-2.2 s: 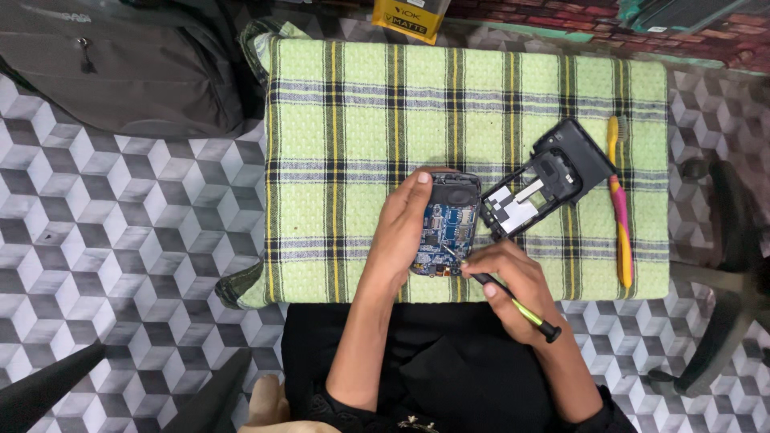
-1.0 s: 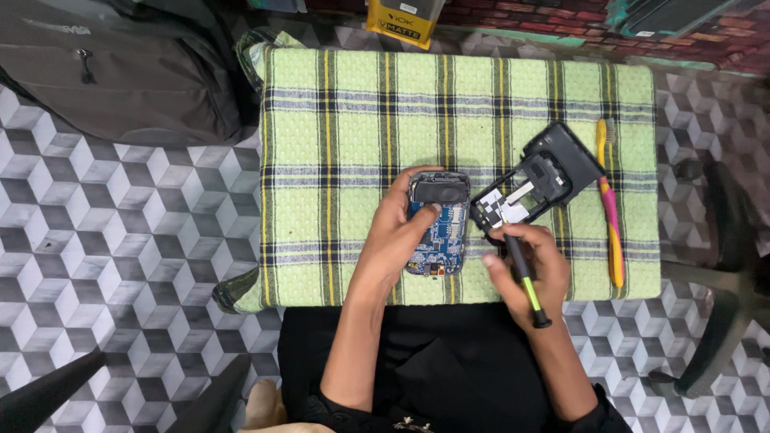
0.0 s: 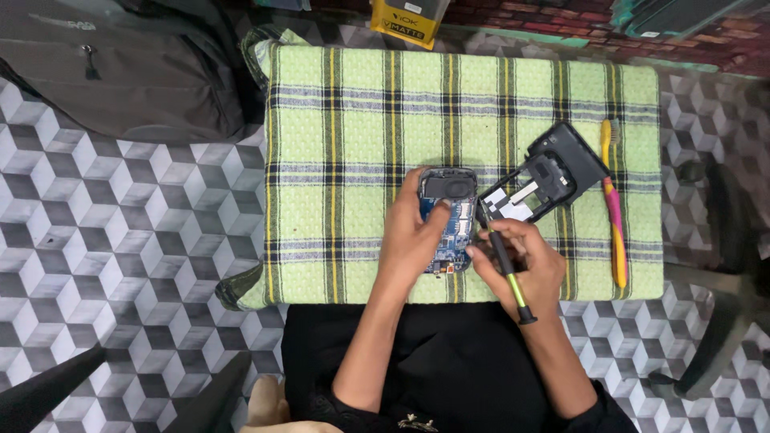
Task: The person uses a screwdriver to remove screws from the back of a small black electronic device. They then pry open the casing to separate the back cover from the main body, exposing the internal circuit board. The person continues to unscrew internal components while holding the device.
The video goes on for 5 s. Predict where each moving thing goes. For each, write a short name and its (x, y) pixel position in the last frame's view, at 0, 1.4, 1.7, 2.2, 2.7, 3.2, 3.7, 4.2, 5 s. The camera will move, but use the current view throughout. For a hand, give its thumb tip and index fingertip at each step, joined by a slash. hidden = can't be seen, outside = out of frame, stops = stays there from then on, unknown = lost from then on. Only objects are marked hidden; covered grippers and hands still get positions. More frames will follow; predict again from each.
phone body with blue circuit board: (448, 221) (445, 220) (447, 221) (446, 221) (448, 225) (448, 224) (440, 234) (436, 252) (444, 250)
black and green screwdriver: (507, 267) (501, 270) (499, 272) (500, 281) (501, 298) (542, 271) (565, 176) (549, 190) (529, 207)
left hand: (444, 201)/(436, 168) (442, 200)/(435, 166) (444, 204)/(432, 167) (459, 205)/(447, 173) (480, 219)/(454, 181) (481, 218)/(447, 178) (452, 206)/(445, 185) (445, 223)/(438, 201) (453, 220)/(448, 200)
right hand: (473, 249)/(494, 223) (473, 245)/(485, 227) (473, 248)/(486, 227) (472, 250)/(485, 236) (469, 259)/(483, 247) (507, 252)/(498, 244) (534, 192)/(630, 151) (518, 187)/(591, 185) (502, 209)/(574, 206)

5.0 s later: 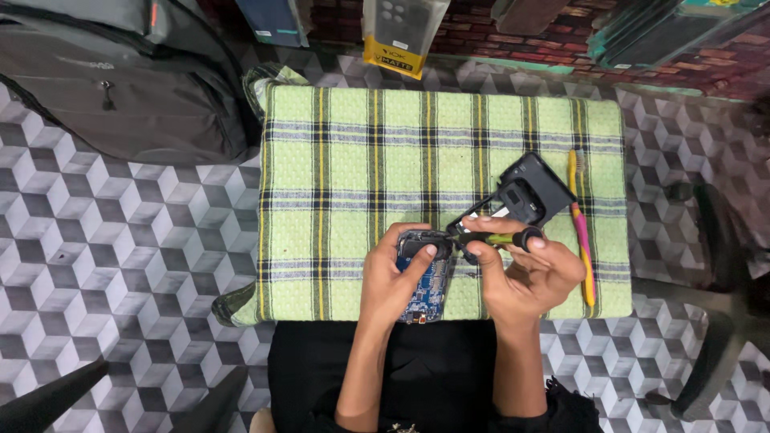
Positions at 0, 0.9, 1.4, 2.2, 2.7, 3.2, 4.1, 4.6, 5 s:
black and green screwdriver: (493, 238) (481, 245) (484, 245) (488, 242) (487, 240) (491, 239) (517, 228) (496, 236) (476, 243)
right hand: (472, 239)/(530, 239) (460, 255)/(509, 253) (462, 256)/(523, 243) (472, 248)/(532, 240) (471, 254)/(533, 240) (485, 246)/(538, 238) (516, 232)/(565, 231) (491, 244)/(545, 221) (472, 244)/(469, 231)

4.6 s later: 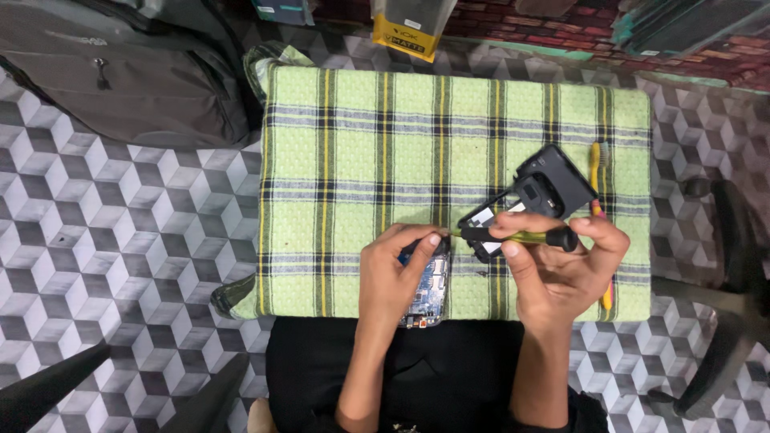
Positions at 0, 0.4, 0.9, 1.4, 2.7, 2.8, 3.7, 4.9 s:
black and green screwdriver: (514, 236) (492, 242) (473, 247) (481, 260) (569, 221) (592, 221) (564, 217) (487, 245)
black phone inner frame with white stickers: (511, 213) (511, 213) (511, 213) (511, 213) (500, 209) (519, 204) (486, 183) (486, 183)
left hand: (438, 235)/(441, 229) (433, 232)/(438, 231) (445, 253)/(445, 245) (459, 265)/(453, 250) (423, 231)/(437, 224) (422, 231)/(435, 223) (427, 244)/(437, 222) (435, 257)/(426, 209)
right hand: (508, 243)/(568, 221) (487, 242)/(485, 229) (460, 249)/(455, 215) (464, 267)/(466, 213) (529, 217)/(564, 185) (549, 208)/(581, 180) (560, 215)/(596, 161) (461, 252)/(527, 241)

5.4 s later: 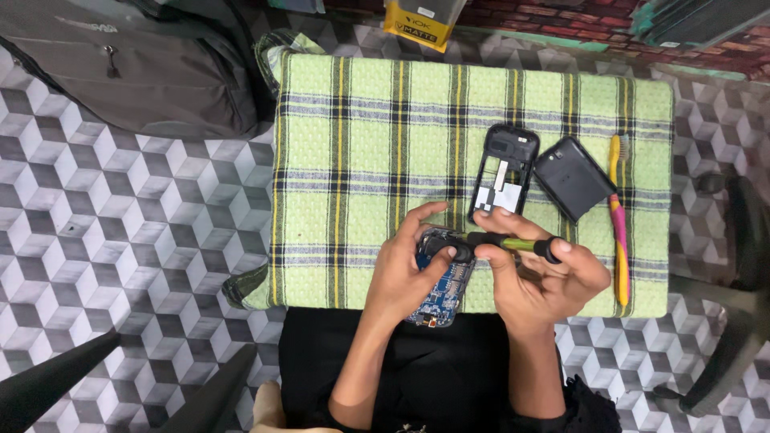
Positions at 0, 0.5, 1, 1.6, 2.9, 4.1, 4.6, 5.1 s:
black and green screwdriver: (508, 242) (509, 242) (490, 237) (490, 238) (501, 234) (496, 238) (499, 232) (504, 233)
left hand: (453, 253)/(444, 202) (451, 252)/(442, 202) (451, 252)/(440, 199) (452, 249)/(429, 191) stops
right hand: (481, 248)/(555, 243) (496, 243)/(557, 247) (464, 246)/(522, 231) (468, 254)/(526, 234) (479, 244)/(543, 229) (479, 246)/(538, 234) (480, 242)/(538, 233) (472, 236)/(538, 226)

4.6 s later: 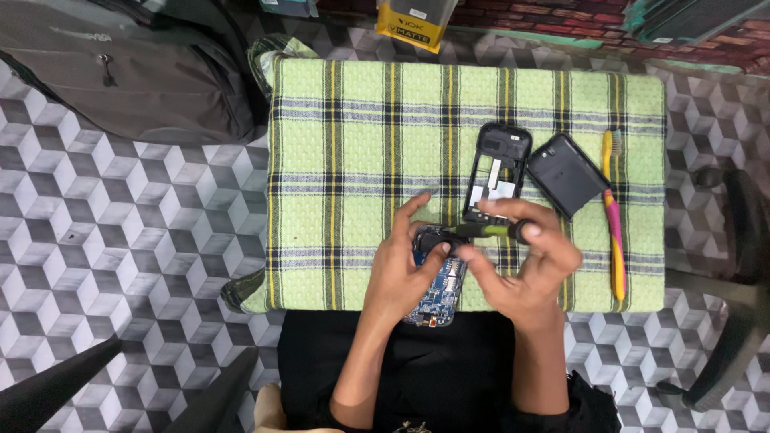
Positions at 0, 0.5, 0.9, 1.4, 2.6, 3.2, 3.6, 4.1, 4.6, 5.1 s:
black and green screwdriver: (491, 230) (496, 230) (497, 225) (482, 241) (493, 232) (497, 233) (541, 232) (487, 219) (480, 221) (478, 215)
right hand: (473, 240)/(528, 230) (465, 234)/(528, 223) (474, 234)/(531, 214) (459, 255)/(516, 240) (485, 240)/(534, 224) (475, 239)/(533, 226) (518, 232)/(576, 211) (446, 230)/(474, 172) (442, 231)/(474, 168) (451, 236)/(478, 183)

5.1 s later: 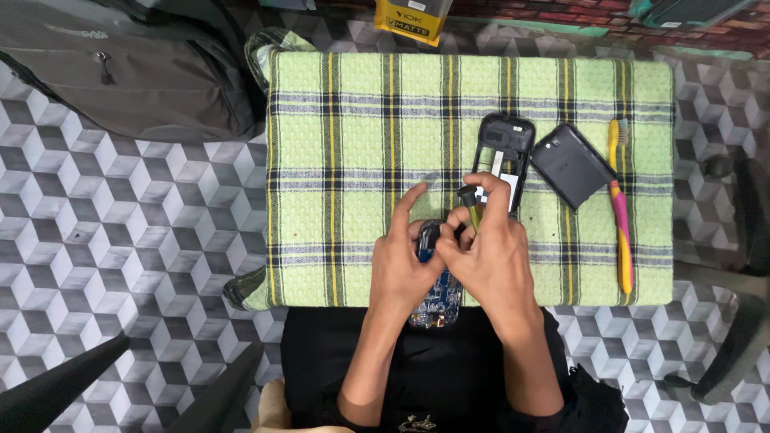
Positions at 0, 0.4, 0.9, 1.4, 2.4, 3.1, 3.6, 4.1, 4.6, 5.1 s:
black and green screwdriver: (473, 212) (507, 213) (497, 212) (493, 210) (464, 230) (477, 239) (499, 227) (526, 230) (522, 248) (517, 249)
left hand: (445, 241)/(419, 183) (449, 242)/(417, 183) (449, 243)/(418, 183) (452, 244)/(421, 182) (451, 249)/(422, 183) (452, 255)/(429, 186) (459, 256)/(432, 188) (457, 249)/(452, 226) (462, 248)/(455, 227) (463, 250)/(456, 226)
right hand: (447, 233)/(473, 179) (465, 219)/(491, 177) (459, 219)/(481, 167) (459, 215)/(479, 164) (452, 237)/(454, 186) (460, 248)/(455, 220) (470, 234)/(475, 201) (518, 235)/(575, 221) (509, 250)/(570, 249) (505, 251)/(566, 247)

